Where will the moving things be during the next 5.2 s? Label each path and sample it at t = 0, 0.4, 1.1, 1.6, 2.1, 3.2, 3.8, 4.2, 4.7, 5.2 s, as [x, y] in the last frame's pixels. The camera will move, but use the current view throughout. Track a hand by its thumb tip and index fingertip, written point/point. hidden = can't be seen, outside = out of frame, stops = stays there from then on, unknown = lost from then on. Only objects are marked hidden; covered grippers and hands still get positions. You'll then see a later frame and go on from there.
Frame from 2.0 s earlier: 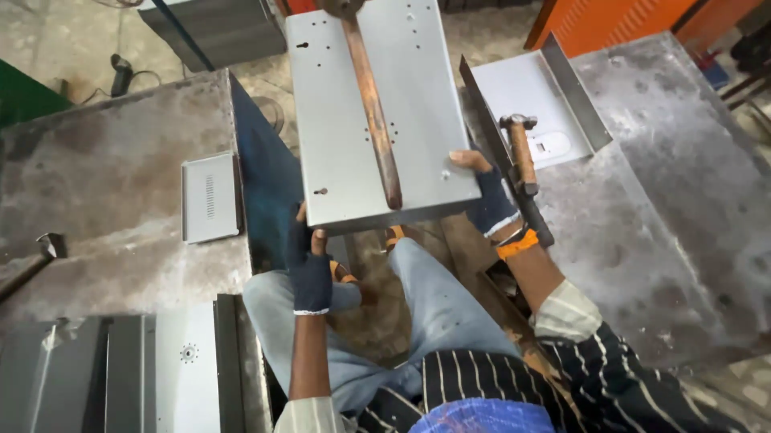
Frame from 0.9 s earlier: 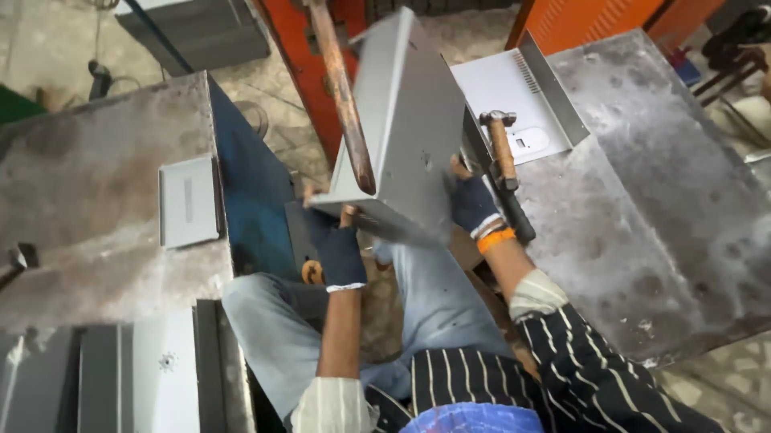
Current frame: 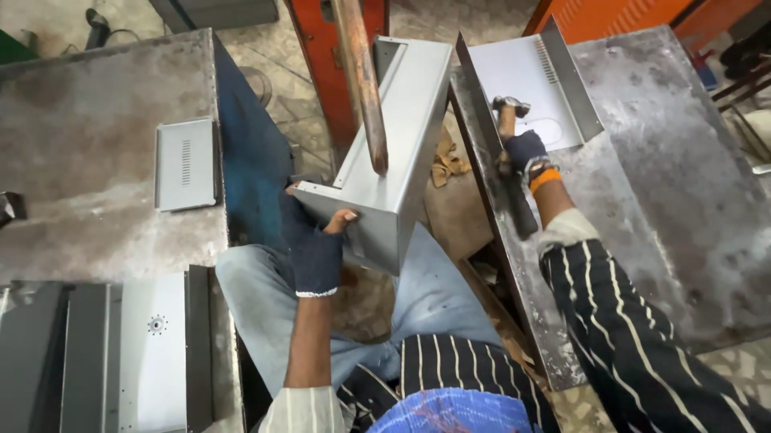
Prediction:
grey sheet-metal enclosure box: [379, 150] [386, 154] [380, 149] [384, 151] [383, 152] [431, 156] [475, 119] [482, 115] [460, 106] [469, 125]
wooden-handled ball-peen hammer: [507, 126] [526, 120] [440, 270] [439, 236] [466, 218] hidden hidden hidden [512, 156] [512, 156]
left hand: [355, 209]/[316, 188] [354, 208]/[316, 186] [354, 212]/[315, 195] [353, 208]/[305, 192] [352, 203]/[299, 190] [364, 186]/[334, 136] [386, 181]/[361, 124] [384, 178]/[363, 129] [371, 158]/[345, 114] [312, 155]/[354, 133]
right hand: [501, 139]/[513, 142] [516, 126]/[517, 132] [411, 275]/[405, 236] [430, 227]/[425, 195] [454, 198]/[449, 187] [403, 112]/[423, 130] [429, 91]/[457, 102] [426, 92]/[455, 106] [414, 80]/[438, 87] [418, 97]/[446, 106]

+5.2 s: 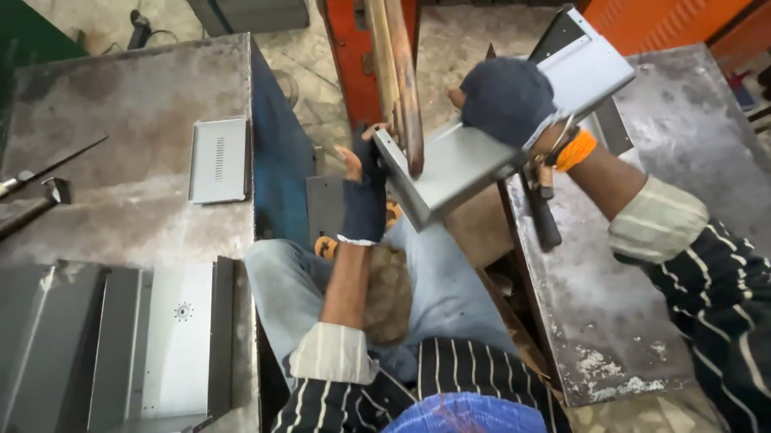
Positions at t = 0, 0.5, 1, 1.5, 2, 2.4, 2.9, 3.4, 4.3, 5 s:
grey sheet-metal enclosure box: [500, 130] [410, 232] [419, 253] [367, 238] [452, 232] [449, 221] [463, 209] [444, 199] [288, 119] [292, 118]
wooden-handled ball-peen hammer: [545, 171] [545, 171] [545, 171] [545, 171] [543, 149] [573, 162] [482, 366] [500, 286] [543, 142] [543, 142]
left hand: [342, 152]/[383, 133] [302, 232]/[327, 218] [346, 197]/[351, 223] [387, 198]/[370, 210] [373, 204]/[377, 224] [371, 202]/[377, 219] [375, 205]/[382, 220] [374, 205]/[382, 225] [354, 114]/[334, 128] [352, 103]/[333, 121]
right hand: [451, 100]/[478, 110] [504, 175]/[490, 181] [556, 181]/[497, 172] [510, 167]/[520, 145] [541, 159]/[547, 162] [562, 182]/[559, 187] [464, 339]/[471, 320] [492, 282]/[517, 240] [409, 180]/[421, 113] [402, 177]/[416, 120]

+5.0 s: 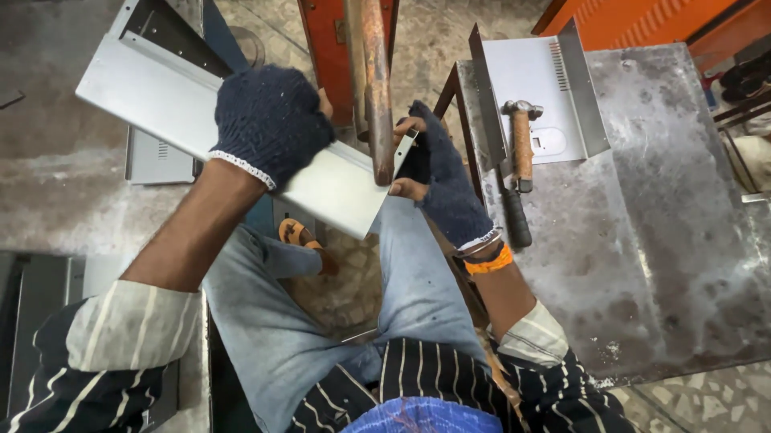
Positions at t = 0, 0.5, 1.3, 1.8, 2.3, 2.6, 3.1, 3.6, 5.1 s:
grey sheet-metal enclosure box: [247, 126] [255, 128] [283, 114] [284, 116] [279, 217] [447, 268] [704, 187] [654, 194] [654, 194]
grey sheet-metal enclosure box: [120, 313] [120, 313] [120, 313] [120, 313] [120, 313] [120, 313] [120, 313] [120, 313] [50, 377]
left hand: [326, 100]/[302, 120] [332, 108]/[311, 123] [346, 94]/[330, 93] [346, 113]/[329, 117] [384, 222]/[358, 241] [640, 310]/[578, 333] [634, 269]/[633, 232] [564, 224]/[556, 213] [160, 331]/[122, 321]
right hand: [383, 193]/[402, 126] [389, 194]/[408, 134] [417, 142]/[419, 107] [417, 173]/[423, 131] [485, 296]/[480, 186] outside/[755, 274] [700, 178]/[722, 190] [638, 199]/[648, 195] [186, 290]/[176, 273]

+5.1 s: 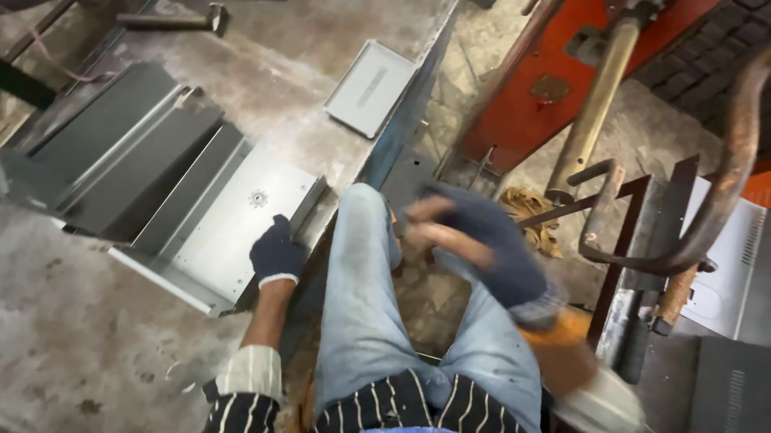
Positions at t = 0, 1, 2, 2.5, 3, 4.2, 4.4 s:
grey sheet-metal enclosure box: [223, 223] outside [713, 280] hidden hidden [760, 272] outside
small grey vented end plate: [371, 89] [371, 89] [371, 89] [389, 88] [398, 152] [536, 217] [577, 203]
left hand: [294, 239]/[277, 213] [478, 272]/[406, 214] [514, 244]/[525, 251] [414, 113]/[410, 95] [422, 170]/[432, 170] [557, 277]/[531, 218] [603, 311]/[566, 198]
right hand: [417, 239]/[409, 219] [704, 329]/[753, 284] [563, 342]/[583, 324] unknown

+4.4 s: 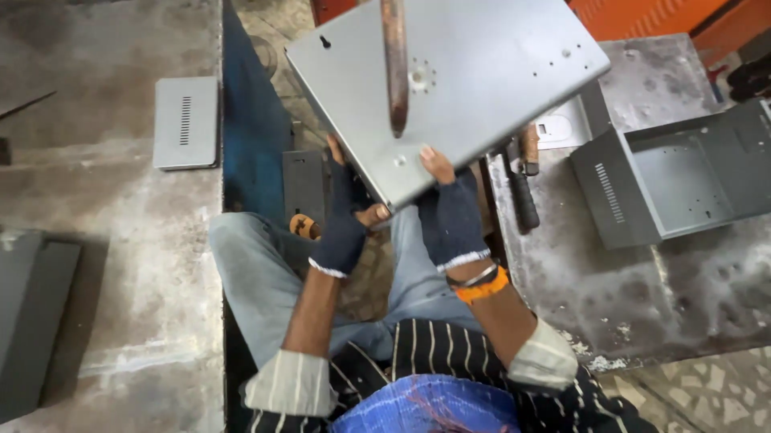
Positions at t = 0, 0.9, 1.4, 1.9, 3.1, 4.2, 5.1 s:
grey sheet-metal enclosure box: [446, 78] [460, 40] [478, 66] [428, 87] [451, 61] [451, 52] [385, 62]
small grey vented end plate: [335, 135] [351, 86] [363, 110] [420, 196] [445, 146] [467, 153] [387, 163]
left hand: [389, 208]/[326, 136] [400, 174]/[343, 92] [413, 194]/[356, 114] [326, 168]/[328, 126] [360, 143]/[370, 127] [381, 160]/[355, 117] [290, 165]/[304, 170]
right hand: [421, 182]/[423, 154] [428, 137]/[430, 113] [448, 145]/[436, 138] [495, 142]/[478, 130] [532, 100]/[511, 100] [536, 90]/[524, 87] [467, 98]/[449, 98]

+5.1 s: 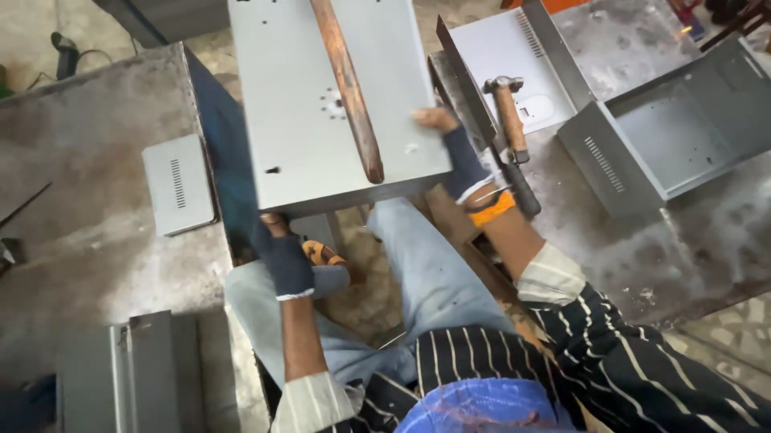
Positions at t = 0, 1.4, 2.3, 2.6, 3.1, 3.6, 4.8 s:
grey sheet-metal enclosure box: [337, 96] [415, 180] [458, 123] [459, 124] [461, 120] [446, 105] [369, 258]
small grey vented end plate: [359, 196] [345, 200] [360, 191] [358, 192] [360, 189] [341, 166] hidden
left hand: [268, 214]/[284, 214] [350, 165]/[309, 140] [369, 196]/[337, 149] [368, 196]/[336, 149] [366, 187]/[335, 145] [348, 159]/[324, 125] [252, 252]/[287, 224]
right hand: [424, 114]/[407, 116] [389, 133]/[391, 114] [391, 108]/[423, 120] [392, 110]/[421, 120] [394, 117]/[423, 125] [380, 88]/[405, 95] [449, 187]/[461, 224]

